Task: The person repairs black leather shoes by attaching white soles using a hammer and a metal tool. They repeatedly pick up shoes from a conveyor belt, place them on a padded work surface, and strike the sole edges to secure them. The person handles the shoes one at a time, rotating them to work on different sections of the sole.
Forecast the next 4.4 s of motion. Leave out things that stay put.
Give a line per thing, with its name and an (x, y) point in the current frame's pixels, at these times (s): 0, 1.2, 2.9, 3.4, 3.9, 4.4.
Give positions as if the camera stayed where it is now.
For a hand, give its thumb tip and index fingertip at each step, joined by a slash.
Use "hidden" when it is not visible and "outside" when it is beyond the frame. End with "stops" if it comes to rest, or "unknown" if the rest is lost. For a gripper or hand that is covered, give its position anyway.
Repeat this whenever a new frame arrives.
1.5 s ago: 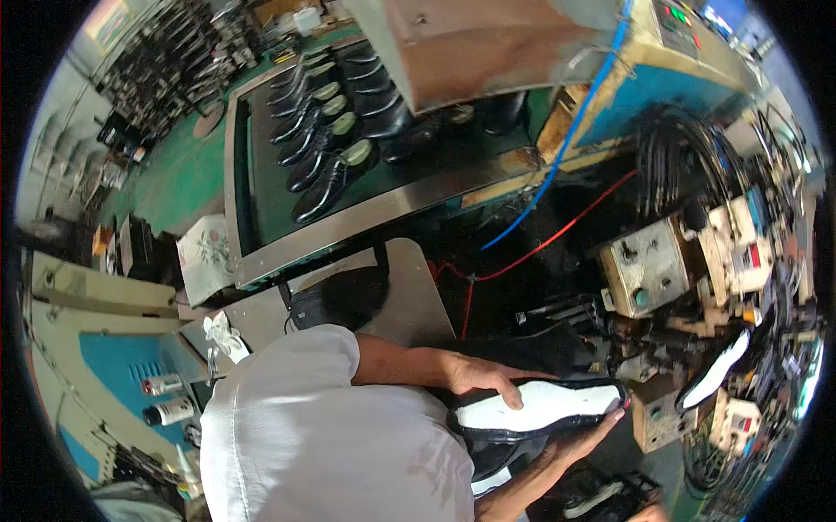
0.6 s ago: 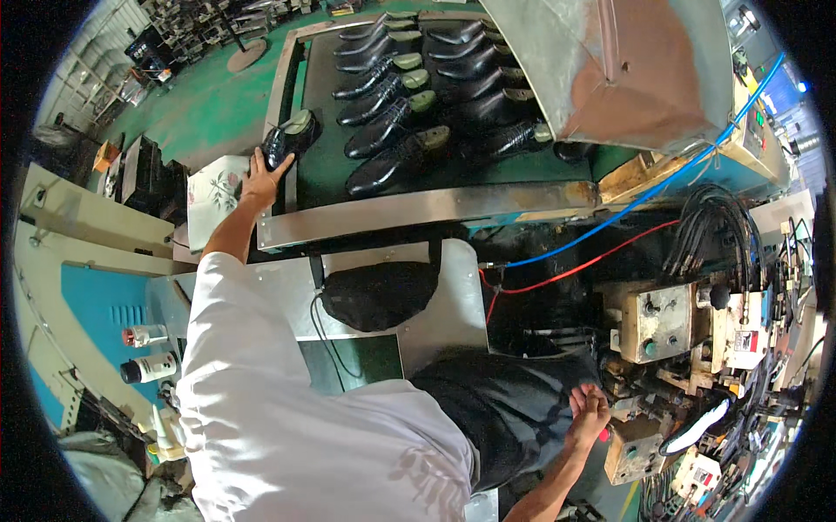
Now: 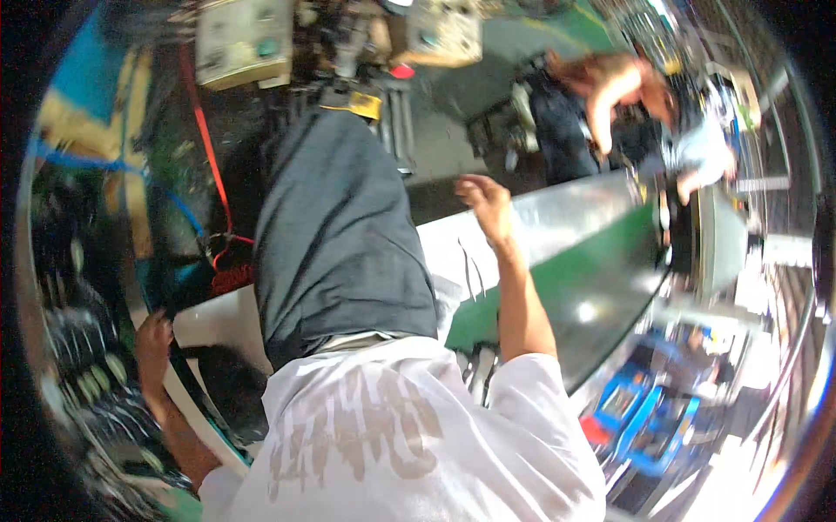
black leather shoe with white insole: hidden (486, 242) (369, 205) (371, 207) (378, 205) (378, 180)
left hand: (164, 327)/(160, 315) (508, 201)/(512, 164) (363, 116)/(364, 115) (367, 129)/(372, 118) (381, 156)/(359, 131) (377, 138)/(390, 130)
right hand: (468, 186)/(465, 179) (476, 251)/(485, 248) (371, 143)/(387, 119) (370, 150)/(385, 129) (386, 163)/(396, 150) (388, 268)/(367, 226)

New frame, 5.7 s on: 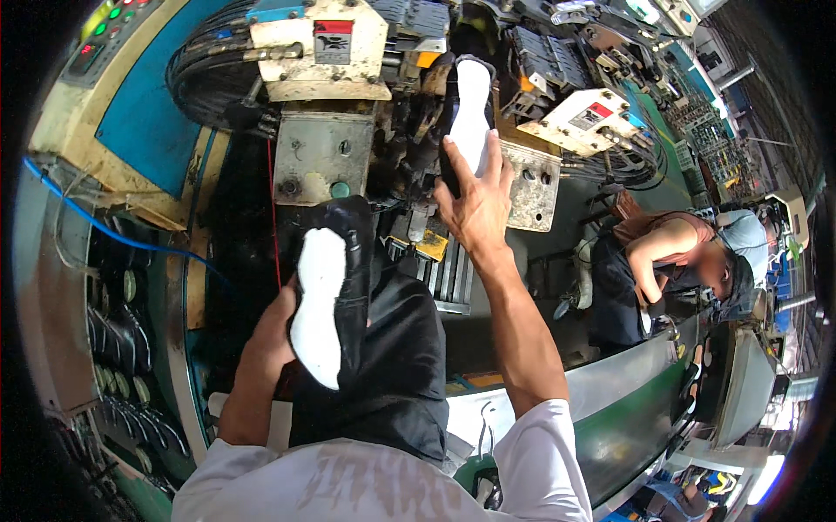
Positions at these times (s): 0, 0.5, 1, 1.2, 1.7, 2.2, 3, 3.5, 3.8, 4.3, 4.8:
black leather shoe with white insole: (328, 298) (372, 322) (392, 357) (393, 357) (387, 361) (392, 365) (398, 370) (401, 370) (395, 368) stops
black leather shoe with white insole: (469, 120) (470, 116) (473, 56) hidden hidden hidden hidden hidden hidden hidden hidden
metal lasting pliers with hammer head: (486, 427) (486, 427) (486, 427) (486, 427) (488, 423) (489, 420) (437, 350) (460, 326) (450, 311) (438, 323) (429, 337)
left hand: (284, 281)/(333, 264) (359, 311)/(353, 288) (387, 347)/(373, 329) (388, 344)/(371, 324) (406, 315)/(388, 293) (407, 312)/(392, 309) (415, 354)/(402, 306) (419, 332)/(406, 303) (413, 332)/(397, 302) (414, 342)/(397, 296) (411, 350)/(391, 309)
right hand: (443, 189)/(448, 142) (448, 167)/(453, 124) (452, 91)/(459, 54) (462, 79)/(462, 45) (495, 380)/(513, 366) (483, 431)/(488, 426) (441, 364)/(451, 369) (452, 345)/(459, 349) (445, 328)/(449, 335) (441, 337)/(451, 345) (430, 348)/(439, 352)

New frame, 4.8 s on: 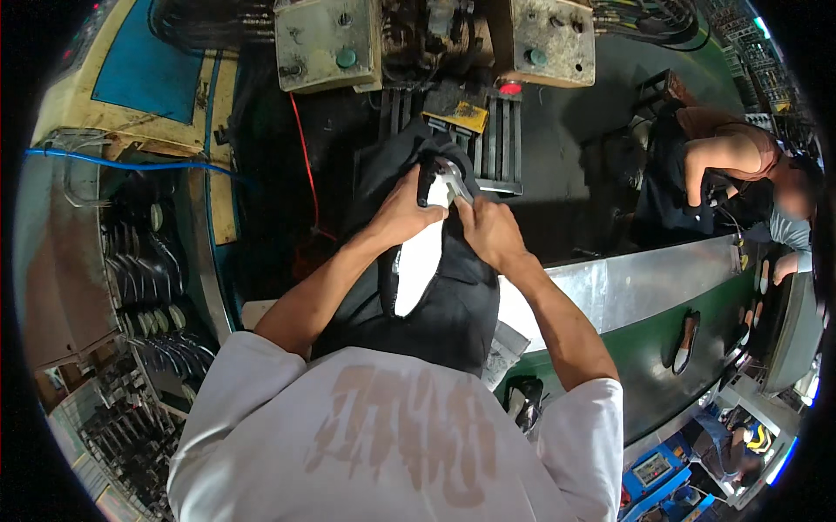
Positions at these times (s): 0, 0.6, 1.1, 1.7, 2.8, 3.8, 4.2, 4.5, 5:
black leather shoe with white insole: (421, 239) (421, 235) (416, 234) (404, 231) (416, 239) (391, 246) (182, 398) (212, 443) (204, 425)
metal lasting pliers with hammer head: (457, 187) (457, 158) (468, 191) (456, 278) (556, 162) (441, 192) (422, 207) (436, 190) (426, 199)
left hand: (443, 212)/(417, 171) (427, 251)/(390, 211) (419, 239)/(405, 204) (384, 258)/(380, 205) (426, 258)/(398, 224) (398, 253)/(396, 210) (222, 351)/(198, 345) (235, 416)/(206, 408) (225, 394)/(193, 389)
right hand: (464, 206)/(477, 213) (476, 183)/(484, 169) (480, 218)/(486, 207) (434, 304)/(447, 278) (497, 186)/(508, 176) (476, 190)/(479, 176) (449, 199)/(448, 190) (464, 183)/(463, 178) (468, 188)/(467, 184)

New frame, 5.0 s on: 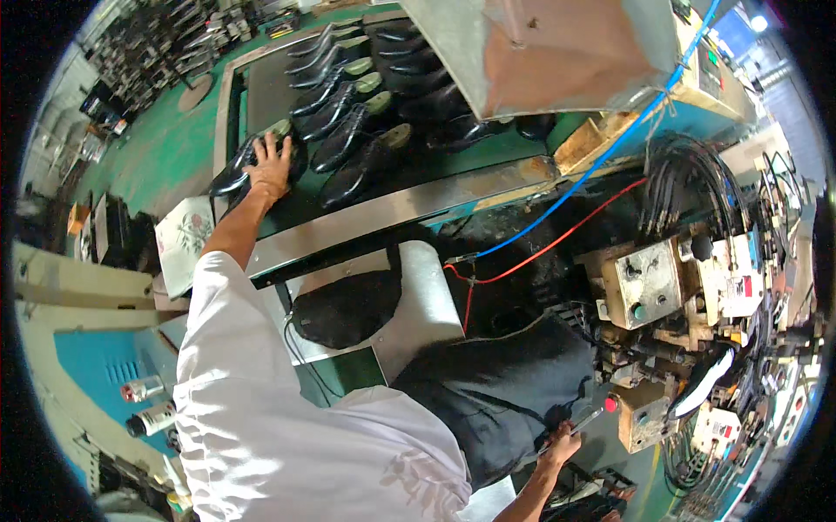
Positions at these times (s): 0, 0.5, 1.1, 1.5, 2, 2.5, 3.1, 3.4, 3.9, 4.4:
black leather shoe with white insole: (246, 159) (242, 144) (249, 122) (253, 107) stops
black leather shoe with white insole: (265, 176) (247, 164) (266, 158) (279, 154) stops
black leather shoe with white insole: (704, 381) (704, 381) (704, 381) (704, 381) (702, 390) (686, 425) (557, 421) stops
metal lasting pliers with hammer head: (587, 420) (587, 427) (571, 458) (589, 418) (556, 404) (562, 474) (569, 432) (563, 427) (570, 445) (575, 420)
left hand: (283, 184)/(286, 137) (263, 162)/(277, 128) (275, 131)/(281, 117) (407, 166)/(410, 163) (702, 372)/(695, 360) (671, 420)/(694, 394) (553, 421)/(573, 388) (555, 421)/(575, 387) (580, 419)/(569, 390) (570, 426)/(565, 388)
right hand: (565, 423)/(566, 421) (566, 431)/(567, 429) (557, 454)/(552, 460) (574, 419)/(570, 421) (537, 414)/(546, 419) (556, 470)/(552, 467) (559, 444)/(554, 449) (557, 439)/(553, 440) (561, 453)/(558, 460) (567, 430)/(563, 436)

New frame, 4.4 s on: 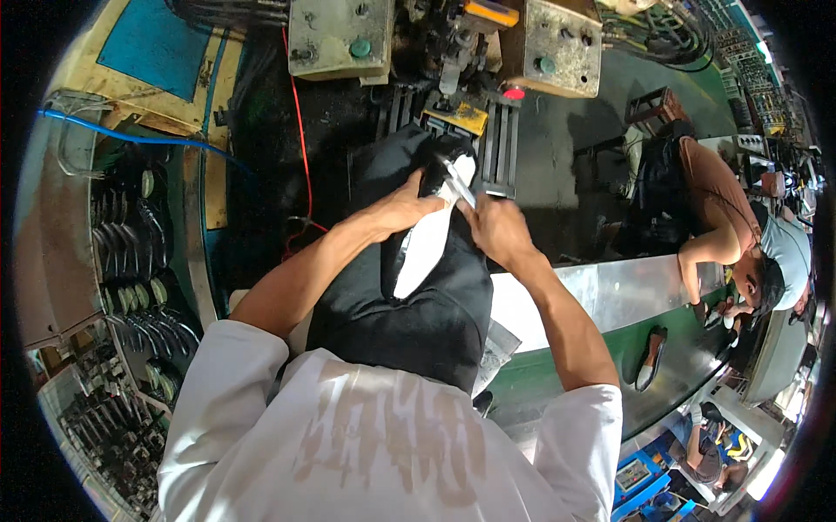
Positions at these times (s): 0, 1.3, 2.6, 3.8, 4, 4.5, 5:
black leather shoe with white insole: (430, 224) (419, 221) (414, 218) (458, 232) (468, 231) (455, 222) (465, 228)
metal lasting pliers with hammer head: (460, 185) (448, 173) (472, 175) (502, 227) (467, 272) (445, 277) (453, 283)
left hand: (454, 204)/(418, 178) (423, 222)/(404, 190) (414, 221)/(406, 194) (414, 236)/(397, 225) (420, 243)/(403, 233) (428, 283)/(407, 226) (432, 288)/(417, 233)
right hand: (465, 203)/(480, 206) (481, 194)/(487, 180) (465, 203)/(477, 201) (495, 243)/(496, 260) (468, 299)/(476, 322) (462, 305)/(472, 313) (469, 311)/(482, 307)

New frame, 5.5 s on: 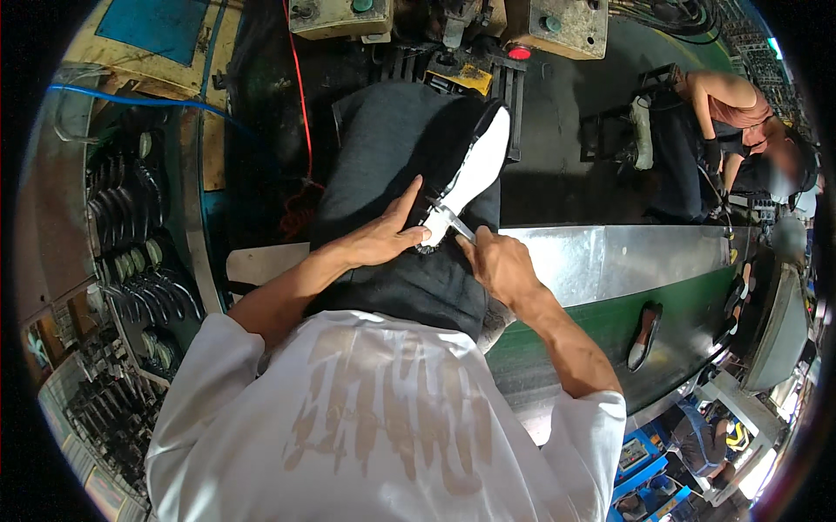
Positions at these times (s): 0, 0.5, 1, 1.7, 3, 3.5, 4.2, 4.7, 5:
black leather shoe with white insole: (466, 176) (462, 177) (459, 173) (460, 182) (403, 213) (264, 230) (195, 362) (179, 361) hidden
metal lasting pliers with hammer head: (455, 222) (476, 229) (476, 196) (499, 163) hidden hidden hidden hidden hidden
left hand: (428, 238)/(417, 186) (428, 251)/(415, 183) (432, 247)/(413, 176) (425, 240)/(419, 174) (388, 243)/(423, 179) (251, 251)/(249, 193) (219, 374)/(197, 352) (193, 365)/(178, 347) (174, 340)/(167, 330)
right hand: (465, 245)/(483, 246) (463, 249)/(470, 261) (498, 233)/(508, 216) (501, 204)/(516, 191) (466, 117)/(453, 83) (311, 143)/(329, 110) (405, 106)/(406, 102) (398, 100)/(402, 96) (550, 142)/(551, 132)

